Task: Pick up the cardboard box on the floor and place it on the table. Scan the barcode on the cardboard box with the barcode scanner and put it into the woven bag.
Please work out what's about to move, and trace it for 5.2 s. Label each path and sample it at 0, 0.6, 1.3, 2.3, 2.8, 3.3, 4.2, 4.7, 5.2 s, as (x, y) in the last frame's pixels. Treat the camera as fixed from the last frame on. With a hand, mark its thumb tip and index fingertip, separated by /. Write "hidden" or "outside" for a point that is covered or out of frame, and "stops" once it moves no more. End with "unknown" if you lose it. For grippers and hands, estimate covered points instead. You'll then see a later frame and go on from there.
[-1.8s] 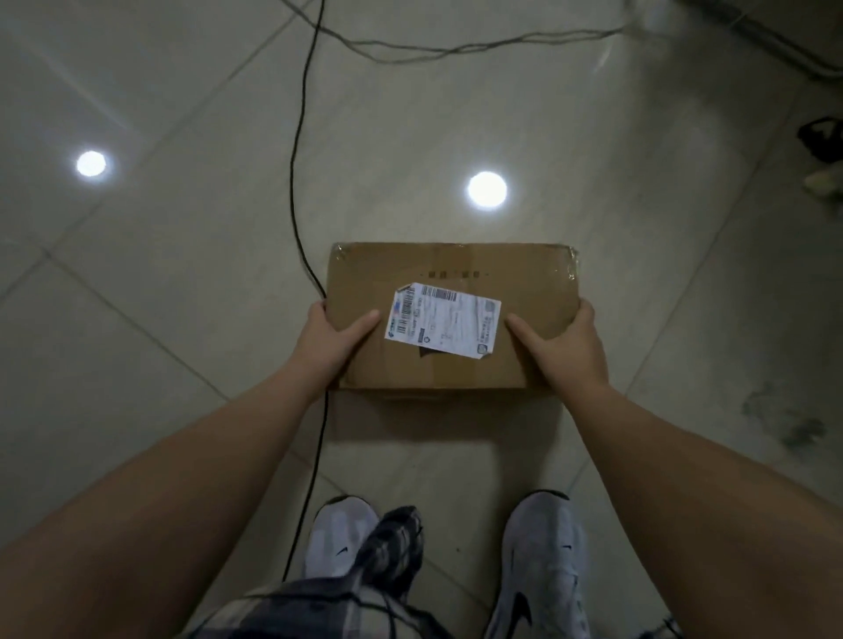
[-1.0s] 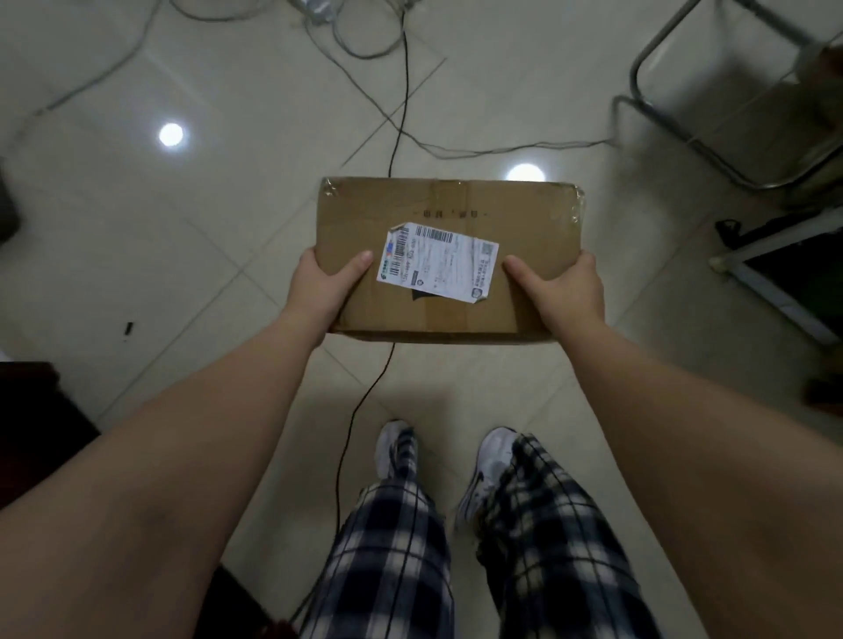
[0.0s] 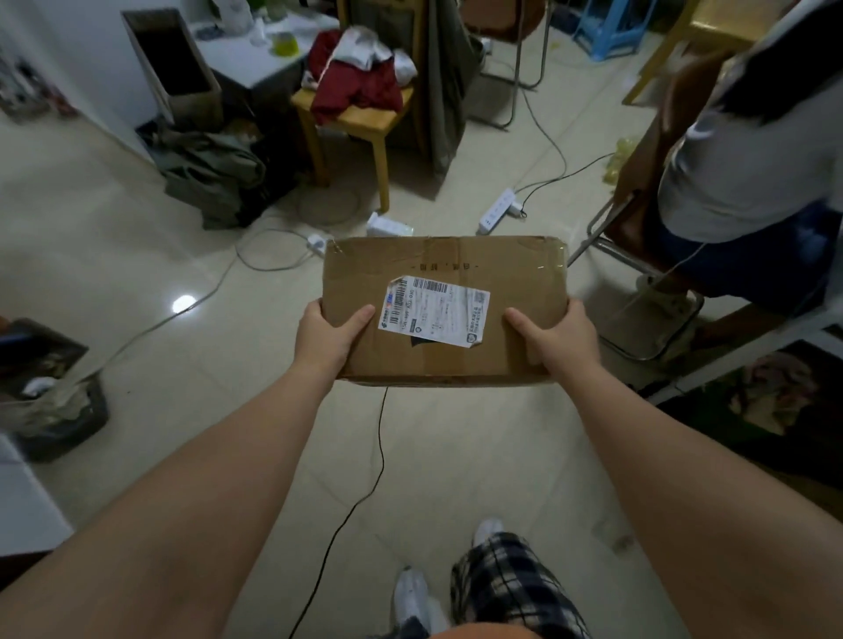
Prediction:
large flat cardboard box: (445, 310) (493, 104) (491, 1) outside outside outside outside outside outside
left hand: (372, 304)/(336, 298) (433, 104)/(394, 109) outside/(423, 5) outside outside outside outside outside outside
right hand: (508, 308)/(555, 293) (541, 100)/(576, 100) (527, 0)/(555, 11) outside outside outside outside outside outside

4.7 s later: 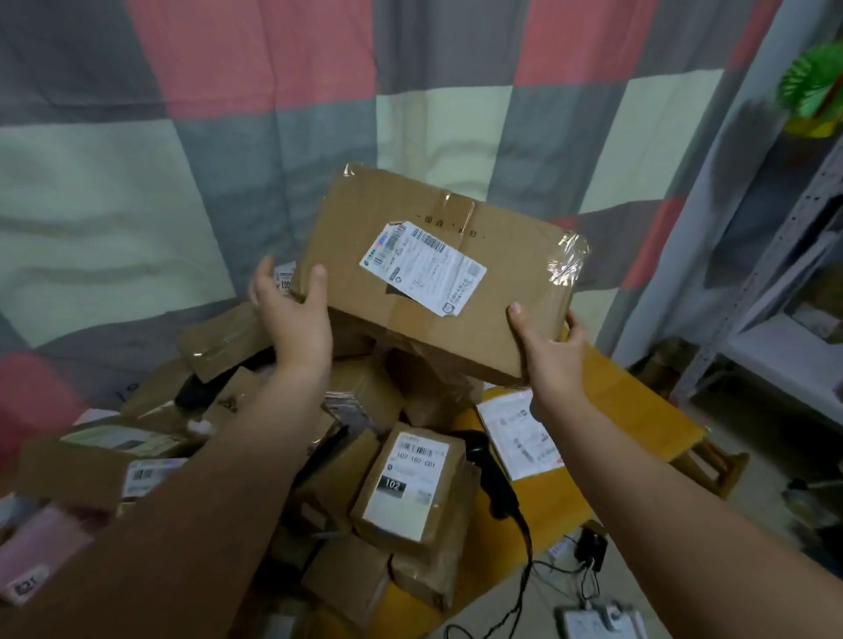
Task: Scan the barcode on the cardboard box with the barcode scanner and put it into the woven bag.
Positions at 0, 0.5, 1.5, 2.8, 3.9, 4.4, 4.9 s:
large flat cardboard box: (441, 273) (370, 268) (366, 319) (444, 347) (440, 585) outside outside
black barcode scanner: (485, 468) (485, 468) (476, 442) (608, 419) outside outside outside
left hand: (317, 262)/(272, 255) (398, 353)/(369, 300) (361, 355)/(336, 364) (467, 434)/(358, 386) outside outside unknown
right hand: (511, 304)/(561, 304) (462, 313)/(477, 316) (480, 475)/(490, 460) (591, 444)/(582, 449) outside outside outside

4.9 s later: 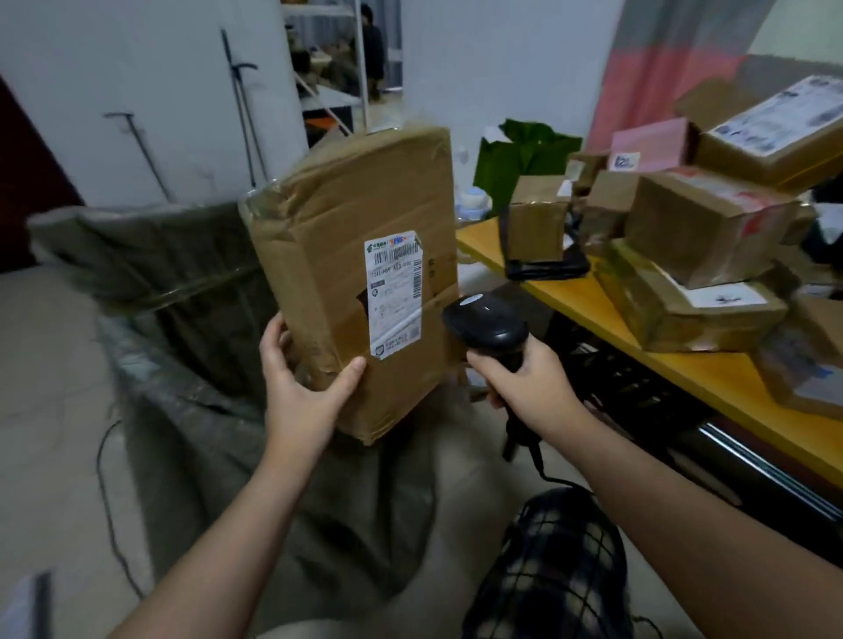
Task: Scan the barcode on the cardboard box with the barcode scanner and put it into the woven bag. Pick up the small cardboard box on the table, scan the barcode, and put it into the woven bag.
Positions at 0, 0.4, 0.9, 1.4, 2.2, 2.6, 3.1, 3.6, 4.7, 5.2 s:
large flat cardboard box: (362, 281) (317, 294) (363, 424) (345, 409) (395, 457) stops
black barcode scanner: (489, 332) (431, 346) (441, 402) (459, 405) (492, 393) (591, 361) (654, 259) (663, 259) (680, 353) (582, 390)
small cardboard box with wrap-around label: (539, 217) (539, 217) (539, 217) (539, 217) (539, 217) (539, 217) (545, 210) (540, 180) (562, 373) (495, 314)
left hand: (360, 359)/(284, 310) (308, 379)/(232, 319) (337, 441)/(299, 410) (344, 434)/(298, 378) (399, 397)/(389, 373) (518, 344)/(509, 310) (579, 217)/(532, 174) (552, 187)/(517, 172) (551, 373)/(575, 290) (481, 355)/(452, 280)
right hand: (467, 352)/(479, 344) (412, 367)/(419, 353) (407, 431)/(428, 399) (453, 444)/(461, 412) (475, 410)/(486, 399) (557, 383)/(578, 373) (620, 273)/(623, 307) (625, 267)/(626, 292) (630, 424)/(649, 356) (555, 411)/(582, 381)

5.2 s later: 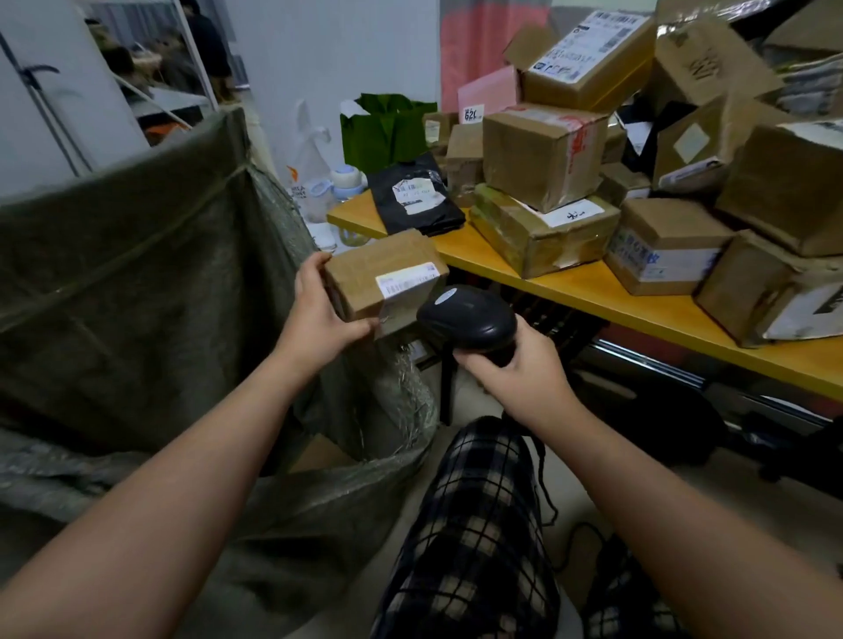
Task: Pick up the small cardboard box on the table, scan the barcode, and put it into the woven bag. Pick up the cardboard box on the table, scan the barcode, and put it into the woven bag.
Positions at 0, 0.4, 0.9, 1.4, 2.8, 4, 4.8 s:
black barcode scanner: (470, 324) (483, 317) (482, 322) (495, 329) (523, 315) (401, 319) (694, 80)
small cardboard box with wrap-around label: (386, 282) (383, 282) (387, 284) (392, 290) (413, 267) hidden hidden
left hand: (376, 323)/(329, 254) (378, 322)/(328, 258) (380, 324)/(331, 261) (384, 318)/(356, 273) (406, 319)/(378, 264) (325, 337)/(310, 321) (567, 92)/(528, 70)
right hand: (452, 351)/(469, 316) (462, 339)/(470, 341) (466, 345)/(471, 349) (477, 351)/(480, 361) (494, 345)/(502, 316) (390, 343)/(396, 325) (650, 91)/(658, 80)

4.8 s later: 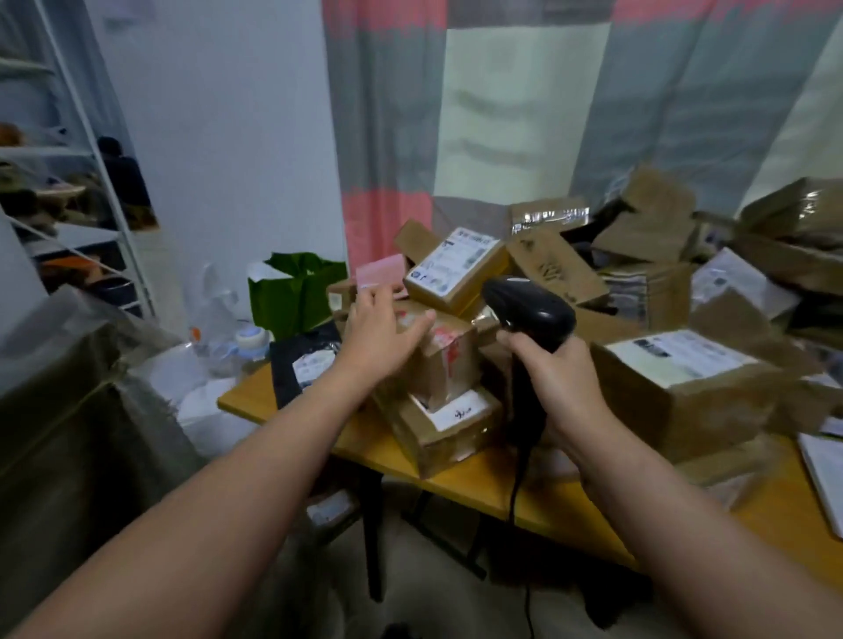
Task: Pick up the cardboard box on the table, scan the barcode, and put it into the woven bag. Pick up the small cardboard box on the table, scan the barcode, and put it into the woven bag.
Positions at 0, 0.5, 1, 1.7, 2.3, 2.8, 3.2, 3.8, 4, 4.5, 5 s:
black barcode scanner: (529, 323) (539, 270) (631, 282) (685, 512) (686, 497) (471, 523) (289, 590) (279, 590) (307, 569) (502, 486) (506, 344)
cardboard box with yellow tape and large label: (457, 269) (470, 242) (537, 236) (510, 384) (509, 387) (390, 446) (150, 595) hidden hidden hidden hidden
left hand: (434, 313)/(402, 286) (474, 266)/(429, 220) (526, 281)/(485, 243) (496, 434)/(458, 361) (501, 434)/(457, 365) (384, 524)/(334, 427) outside/(89, 606) (208, 635)/(182, 604) (237, 586)/(225, 549) (414, 465)/(394, 420) (417, 322)/(399, 301)
right hand: (496, 332)/(504, 316) (514, 257)/(512, 268) (561, 293)/(567, 272) (638, 554)/(619, 523) (630, 520)/(633, 533) (430, 565)/(445, 551) (270, 632)/(281, 596) (265, 618)/(278, 602) (295, 594)/(303, 579) (473, 512)/(481, 491) (478, 338)/(487, 338)

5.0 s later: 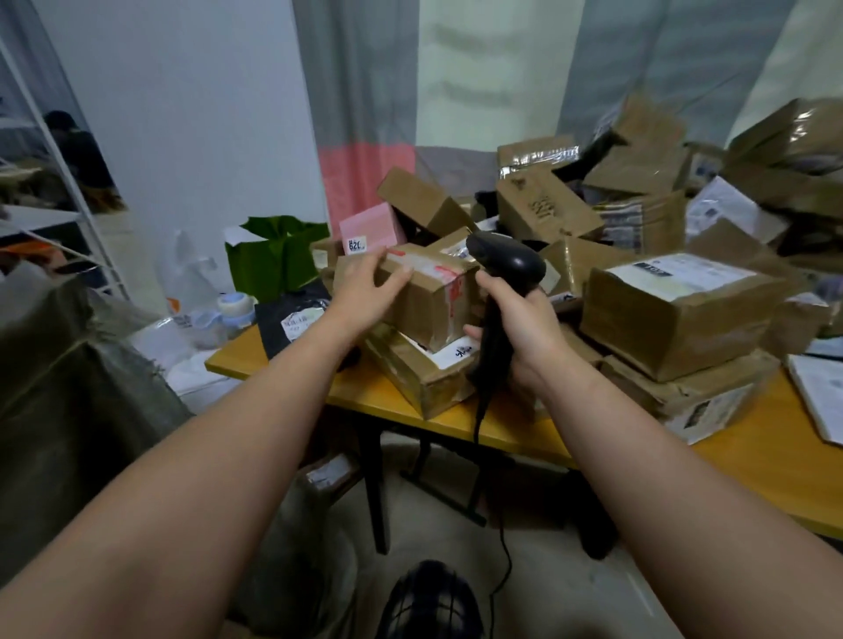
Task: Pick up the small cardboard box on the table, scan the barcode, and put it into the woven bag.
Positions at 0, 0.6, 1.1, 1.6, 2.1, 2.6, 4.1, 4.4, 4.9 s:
black barcode scanner: (504, 277) (558, 313) (569, 355) (602, 349) (578, 346) (578, 352) (233, 556) (210, 594) outside
small cardboard box with red-printed tape: (428, 294) (435, 325) (445, 354) (492, 374) (485, 400) (472, 377) (118, 565) (156, 591) outside
left hand: (410, 263)/(389, 245) (360, 276)/(374, 297) (430, 364)/(380, 337) (479, 402)/(431, 374) (477, 369)/(429, 284) (424, 337)/(415, 314) (97, 581)/(58, 564) (155, 585)/(122, 568) outside
right hand: (476, 270)/(485, 273) (520, 314)/(521, 299) (511, 391)/(528, 348) (529, 386)/(549, 343) (518, 388)/(551, 328) (529, 389)/(553, 341) (221, 601)/(237, 576) (201, 624)/(220, 600) outside

